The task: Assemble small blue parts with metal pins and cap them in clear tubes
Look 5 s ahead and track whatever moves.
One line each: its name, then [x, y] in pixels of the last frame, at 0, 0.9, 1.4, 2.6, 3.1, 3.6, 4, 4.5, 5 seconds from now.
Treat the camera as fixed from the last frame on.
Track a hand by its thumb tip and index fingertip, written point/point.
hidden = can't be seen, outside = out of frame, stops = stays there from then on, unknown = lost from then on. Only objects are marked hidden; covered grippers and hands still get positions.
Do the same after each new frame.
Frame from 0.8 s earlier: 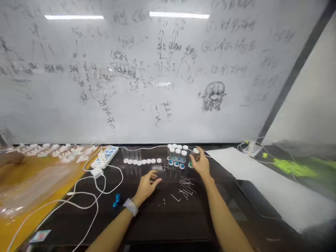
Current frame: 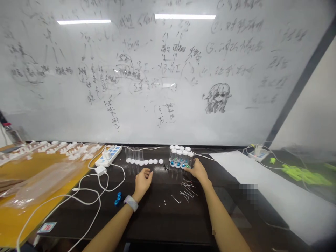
bunch of small blue parts: [118, 198] [126, 192] [136, 184] [137, 181] stops
thin metal pin: hidden hidden hidden hidden hidden hidden hidden [185, 179] [180, 173]
left hand: [153, 171]/[151, 171] [126, 200]/[127, 189] [135, 188]/[135, 179] [162, 176]/[160, 173] stops
right hand: [186, 167]/[193, 160] [175, 197]/[175, 195] [171, 181]/[171, 183] [167, 180]/[165, 182] outside [176, 189]/[179, 182] [185, 182]/[185, 180] [186, 180]/[187, 180] [180, 171]/[181, 174]

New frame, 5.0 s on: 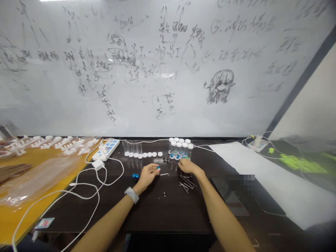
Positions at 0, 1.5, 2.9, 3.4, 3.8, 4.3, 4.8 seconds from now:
thin metal pin: [179, 167] [160, 168] [159, 164] [159, 164] [159, 164] [160, 165] [160, 167]
right hand: [178, 164]/[180, 167] [162, 173]/[160, 173] [160, 163]/[160, 167] [160, 165]/[159, 165] [160, 165]/[159, 164] [161, 166]/[161, 168] [161, 167]/[161, 171]

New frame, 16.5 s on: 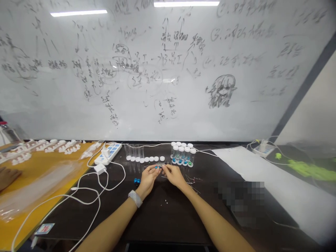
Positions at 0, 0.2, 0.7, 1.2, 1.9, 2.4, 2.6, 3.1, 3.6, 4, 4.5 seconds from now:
right hand: [163, 166]/[162, 173] [162, 169]/[161, 164] [163, 169]/[161, 167] [164, 167]/[162, 167] [166, 166]/[165, 171] [165, 168]/[164, 167] stops

